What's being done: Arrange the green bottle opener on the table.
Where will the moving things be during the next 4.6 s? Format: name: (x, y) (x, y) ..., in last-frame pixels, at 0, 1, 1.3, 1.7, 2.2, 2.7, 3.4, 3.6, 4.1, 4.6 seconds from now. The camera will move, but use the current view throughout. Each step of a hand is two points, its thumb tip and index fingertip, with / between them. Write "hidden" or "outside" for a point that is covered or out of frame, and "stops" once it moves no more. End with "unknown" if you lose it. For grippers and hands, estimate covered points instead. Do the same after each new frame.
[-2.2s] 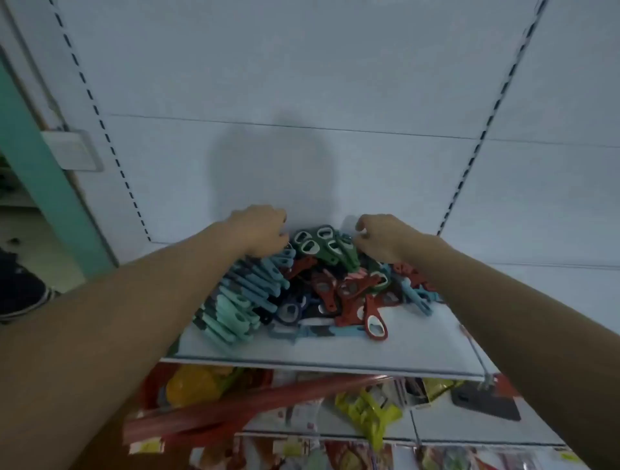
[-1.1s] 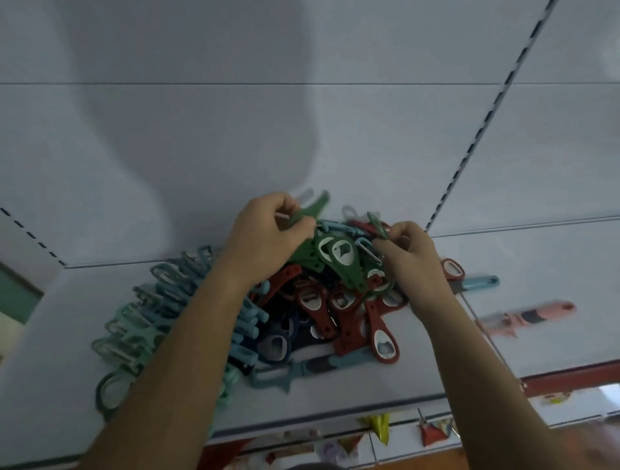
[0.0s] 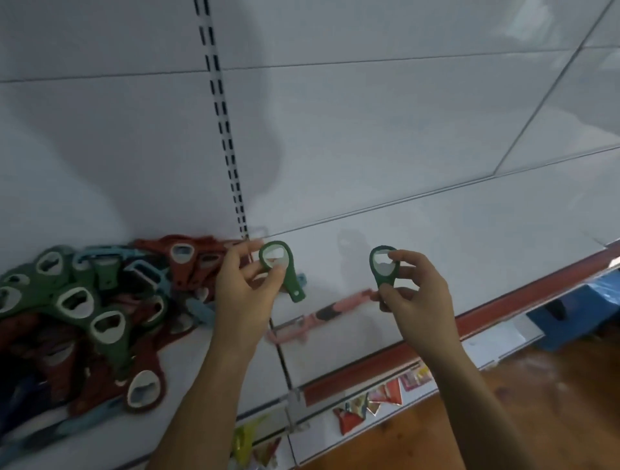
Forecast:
green bottle opener: (281, 267) (466, 228) (523, 197) (532, 186) (535, 175) (522, 174) (522, 181) hidden hidden hidden
green bottle opener: (384, 272) outside outside outside outside outside (607, 147) (599, 151) hidden hidden
left hand: (282, 263)/(267, 248) (462, 241)/(461, 222) (513, 205)/(516, 194) (525, 194)/(525, 187) (528, 179)/(520, 169) (519, 177)/(509, 171) (508, 187)/(495, 180) (513, 186)/(490, 182) (486, 192)/(446, 191) (354, 280)/(313, 262)
right hand: (384, 285)/(389, 257) (546, 247)/(565, 217) (605, 215)/(606, 199) (607, 187)/(611, 177) (557, 172)/(553, 167) (545, 172)/(539, 166) (528, 174)/(524, 166) (523, 177)/(520, 171) (520, 175)/(507, 166) (413, 232)/(387, 201)

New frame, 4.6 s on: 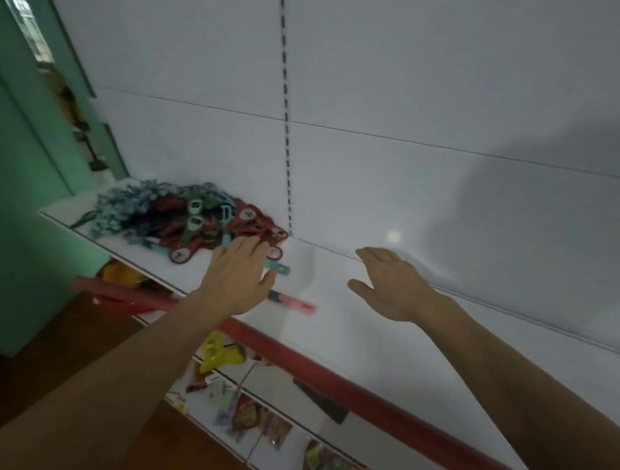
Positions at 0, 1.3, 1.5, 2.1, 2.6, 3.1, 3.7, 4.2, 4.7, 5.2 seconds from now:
bunch of black bottle openers: hidden hidden hidden hidden hidden (223, 176) (235, 186) (353, 288) (606, 413) outside
pair of green bottle openers: hidden hidden hidden hidden (216, 198) (212, 179) (225, 172) (335, 258) (591, 363) outside
left hand: (274, 267)/(265, 243) (179, 202)/(210, 182) (184, 210)/(225, 187) (198, 218)/(228, 195) (213, 196)/(232, 187) (215, 185)/(224, 175) (236, 180)/(248, 187) (361, 281)/(372, 285) outside outside
right hand: (351, 278)/(360, 249) (222, 208)/(227, 200) (219, 207)/(225, 199) (216, 210)/(220, 201) (228, 213)/(231, 204) (246, 218)/(244, 207) (272, 245)/(271, 234) (411, 372)/(404, 356) outside outside

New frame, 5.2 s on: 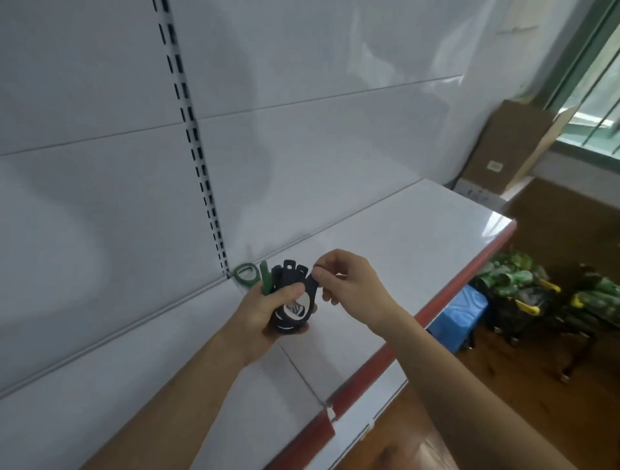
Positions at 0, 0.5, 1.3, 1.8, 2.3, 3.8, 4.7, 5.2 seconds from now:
bunch of black bottle openers: (292, 298) (298, 273) (284, 275) (292, 274) (293, 270) (304, 273) (326, 270) (323, 272)
pair of green bottle openers: (265, 277) (279, 265) (261, 269) (276, 263) (272, 266) (288, 267) (309, 261) (296, 257)
black bottle opener: hidden hidden (288, 257) (317, 240) (311, 240) (319, 241) stops
left hand: (308, 290)/(309, 280) (309, 264)/(302, 250) (291, 260)/(282, 256) (300, 255)/(296, 261) (298, 264)/(294, 256) (309, 273)/(309, 261) (329, 269)/(326, 264) (295, 265)/(303, 263)
right hand: (316, 273)/(317, 275) (319, 232)/(322, 234) (313, 256)/(313, 255) (323, 238)/(331, 234) (313, 240)/(306, 244) (333, 241)/(328, 243) (332, 261)/(322, 250) (323, 253)/(324, 256)

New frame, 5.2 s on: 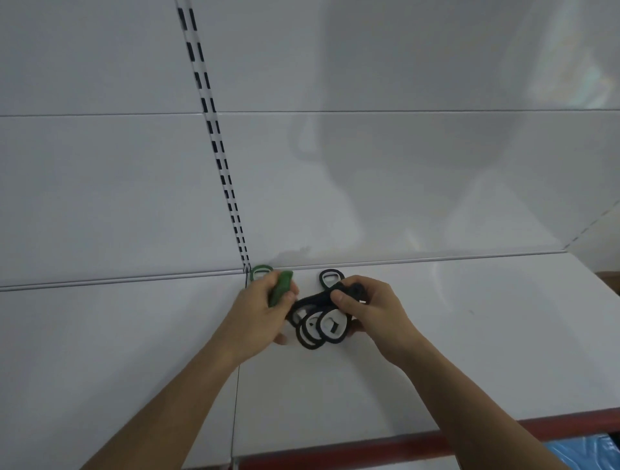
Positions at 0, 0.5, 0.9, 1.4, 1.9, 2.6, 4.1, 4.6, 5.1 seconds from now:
bunch of black bottle openers: (323, 315) (307, 295) (301, 283) (277, 276) (293, 280) (311, 297) (334, 288) (344, 287) (347, 285)
pair of green bottle openers: (281, 287) (221, 315) (203, 316) stops
black bottle opener: (331, 279) (331, 279) (331, 279) (333, 288) (346, 295) hidden hidden hidden hidden
left hand: (290, 293)/(297, 295) (250, 328)/(220, 290) (333, 301)/(302, 265) (274, 266)/(281, 255) (312, 277)/(312, 265) (334, 316)/(326, 261) (339, 313)/(335, 296) (325, 292)/(323, 288) (325, 290)/(326, 286)
right hand: (332, 294)/(334, 297) (319, 277)/(319, 282) (321, 279)/(300, 278) (339, 269)/(337, 281) (333, 294)/(337, 274) (323, 303)/(316, 268) (332, 300)/(332, 284) (353, 305)/(353, 283) (355, 298)/(356, 278)

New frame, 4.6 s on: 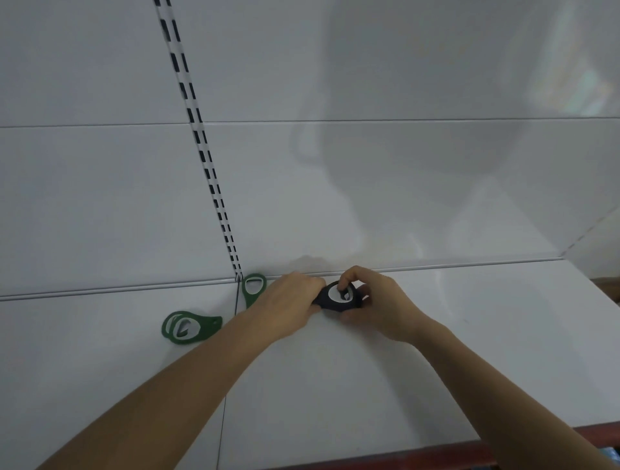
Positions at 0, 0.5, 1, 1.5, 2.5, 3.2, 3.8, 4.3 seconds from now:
green bottle opener: (253, 289) (253, 289) (253, 289) (253, 289) (253, 289) (251, 295) (226, 277) (216, 313)
bunch of black bottle openers: (336, 297) (339, 295) (335, 289) (333, 293) (325, 286) stops
pair of green bottle openers: (191, 328) (191, 328) (191, 328) (191, 328) (191, 328) (200, 325) (185, 315) (216, 321)
left hand: (318, 302)/(316, 297) (318, 299)/(319, 295) (315, 299)/(320, 289) (344, 323)/(328, 305) (311, 319)/(303, 303) (196, 335)/(199, 314) (182, 303)/(199, 303) (215, 314)/(218, 293)
right hand: (345, 315)/(345, 293) (348, 308)/(349, 288) (355, 296)/(354, 280) (347, 286)/(344, 279) (359, 290)/(352, 286) (259, 304)/(262, 293) (254, 289)/(240, 279) (236, 323)/(235, 293)

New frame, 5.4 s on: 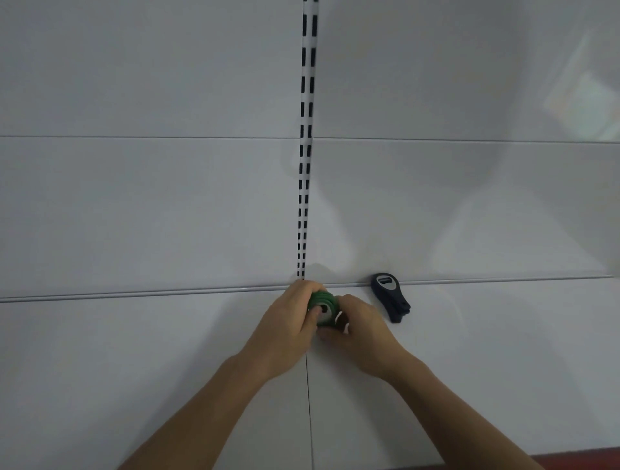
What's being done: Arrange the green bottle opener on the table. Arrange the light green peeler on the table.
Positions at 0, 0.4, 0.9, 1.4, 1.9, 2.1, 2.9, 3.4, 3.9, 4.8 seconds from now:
left hand: (316, 305)/(325, 297) (329, 305)/(336, 300) (305, 292)/(311, 291) (310, 292)/(317, 290) (316, 299)/(314, 288) (313, 299)/(315, 287) (314, 297)/(321, 284) (280, 308)/(281, 294) outside outside
right hand: (321, 328)/(326, 318) (322, 328)/(336, 321) (325, 318)/(332, 307) (335, 305)/(342, 301) (331, 320)/(343, 315) (332, 320)/(341, 320) (330, 321)/(341, 325) (350, 307)/(342, 290) (59, 356)/(71, 308) outside

